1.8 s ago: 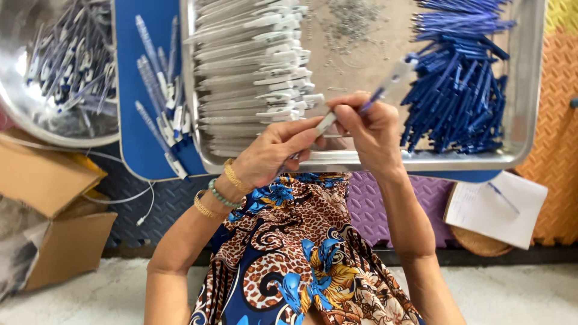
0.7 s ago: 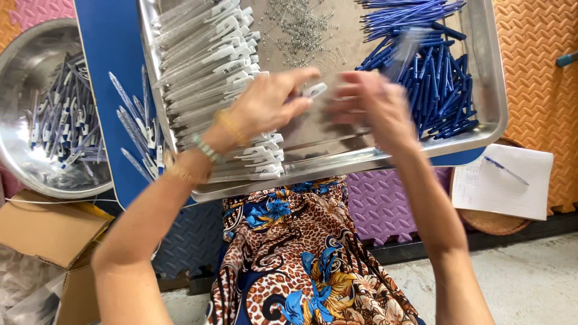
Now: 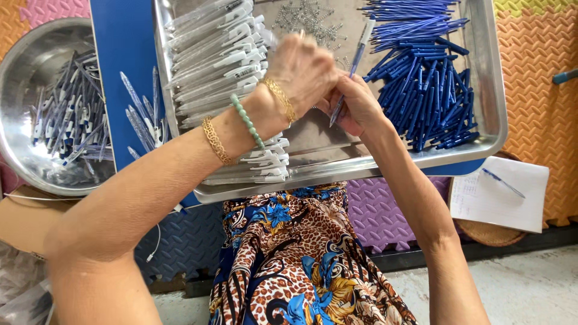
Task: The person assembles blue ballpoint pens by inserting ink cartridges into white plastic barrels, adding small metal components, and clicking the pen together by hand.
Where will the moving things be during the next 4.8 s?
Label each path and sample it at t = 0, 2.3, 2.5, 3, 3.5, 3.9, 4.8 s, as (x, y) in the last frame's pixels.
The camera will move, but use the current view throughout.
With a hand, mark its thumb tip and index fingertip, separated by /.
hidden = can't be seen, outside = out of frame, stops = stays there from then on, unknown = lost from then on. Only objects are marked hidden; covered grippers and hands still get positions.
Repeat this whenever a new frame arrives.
clear pen with white clip and blue button: (352, 72) (438, 104) (429, 113) (419, 111) (379, 109) (344, 97) (358, 143)
clear pen barrel with white clip: hidden hidden hidden (152, 94) (113, 87) (256, 136) (277, 148)
left hand: (328, 74)/(305, 72) (188, 29)/(179, 34) (143, 82)/(133, 88) (141, 87)/(134, 91) (30, 74)/(36, 38) (231, 165)/(236, 137) (279, 146)/(292, 124)
right hand: (323, 71)/(323, 79) (430, 107)/(401, 109) (430, 112)/(400, 112) (417, 108)/(391, 114) (354, 121)/(335, 121) (319, 111)/(308, 112) (305, 137)/(320, 135)

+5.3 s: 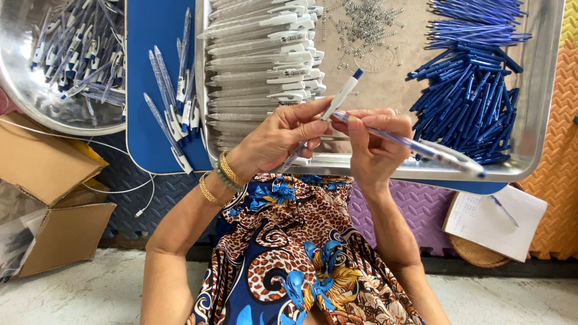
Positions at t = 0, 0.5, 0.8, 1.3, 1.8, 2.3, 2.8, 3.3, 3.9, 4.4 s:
clear pen with white clip and blue button: (411, 144) (483, 147) (438, 59) (502, 32) (529, 72) (425, 59) (484, 48) (502, 42) (550, 13) (527, 75)
clear pen barrel with white clip: (321, 122) (323, 118) (333, 114) (326, 117) (324, 105) (339, 65) (331, 40) (343, 30) outside hidden
dark blue pen plunger: (358, 74) (364, 75) (384, 81) (434, 62) hidden hidden hidden hidden hidden hidden
thin blue ink cartridge: hidden hidden hidden (372, 89) (371, 79) (389, 67) (406, 56) (429, 55) (488, 21) hidden
left hand: (325, 124)/(335, 97) (326, 122)/(338, 98) (339, 121)/(356, 99) (333, 125)/(350, 99) (333, 113)/(349, 87) (339, 62)/(342, 63) (327, 50)/(343, 38) (347, 23)/(329, 24) outside unknown
right hand: (351, 118)/(364, 120) (406, 105)/(388, 104) (387, 72)/(373, 79) (475, 35)/(453, 55) (503, 77)/(502, 82) (387, 62)/(373, 67) (427, 54)/(426, 54) (461, 52)/(458, 53) (522, 12)/(515, 12) (555, 52)/(525, 61)

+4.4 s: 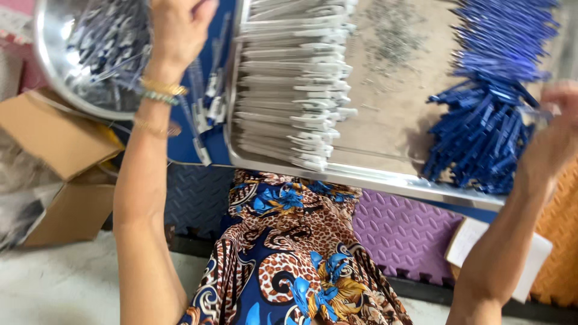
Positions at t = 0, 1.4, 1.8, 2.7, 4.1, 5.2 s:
clear pen with white clip and blue button: (545, 113) (495, 173) (477, 173) (423, 149) (476, 51) (547, 76)
clear pen barrel with white clip: (194, 131) (201, 151) (214, 160) (347, 132) (359, 120) (410, 75)
dark blue pen plunger: hidden hidden (246, 136) (373, 87) (410, 88) (481, 81)
right hand: (574, 95)/(544, 100) (467, 144)/(444, 160) (433, 157)/(438, 152) (373, 127)/(380, 127) (435, 66)/(424, 85) (528, 67)/(506, 80)

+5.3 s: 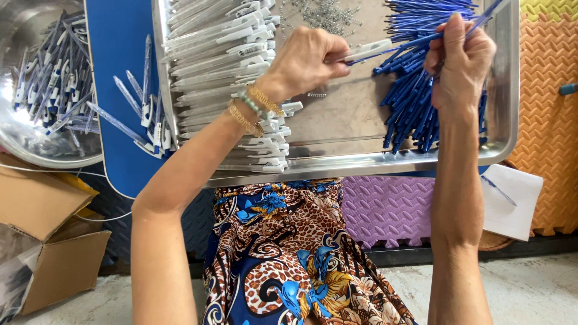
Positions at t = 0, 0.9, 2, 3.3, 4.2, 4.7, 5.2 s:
clear pen with white clip and blue button: (479, 22) (484, 60) (392, 42) (433, 46) (377, 105) (378, 107) (358, 153)
clear pen barrel with white clip: (341, 58) (362, 31) (221, 38) hidden hidden hidden hidden
clear pen barrel with white clip: (124, 129) (124, 129) (124, 129) (148, 189) (293, 118) (295, 119) (299, 121)
dark blue pen plunger: hidden hidden hidden (182, 166) (309, 61) (314, 63) (314, 64)
left hand: (343, 71)/(337, 71) (368, 29)/(362, 37) (223, 39)/(222, 32) (151, 191)/(150, 176) (293, 127)/(303, 97) (294, 127)/(308, 99) (300, 128)/(306, 97)
right hand: (457, 17)/(444, 34) (465, 74)/(468, 74) (376, 62)/(371, 62) (421, 51)/(383, 71) (328, 102)/(336, 100) (332, 100)/(338, 99) (309, 117)/(317, 121)

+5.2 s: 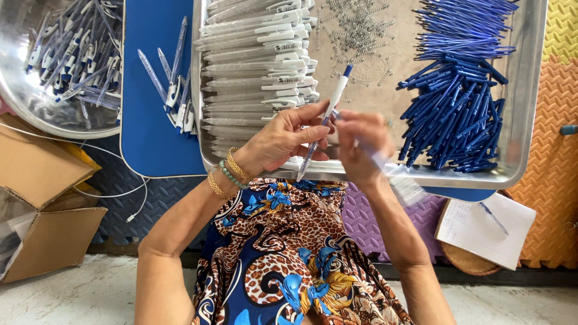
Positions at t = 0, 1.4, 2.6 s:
clear pen with white clip and blue button: (379, 162) (456, 29) (526, 32)
clear pen barrel with white clip: (324, 123) (333, 100) (328, 68)
dark blue pen plunger: (348, 70) (398, 61) hidden
thin blue ink cartridge: hidden (377, 72) (469, 35)
left hand: (325, 130)/(333, 101) (333, 108)/(352, 80) (328, 77)/(347, 66)
right hand: (336, 121)/(343, 125) (426, 36)/(415, 58) (506, 14)/(498, 30)

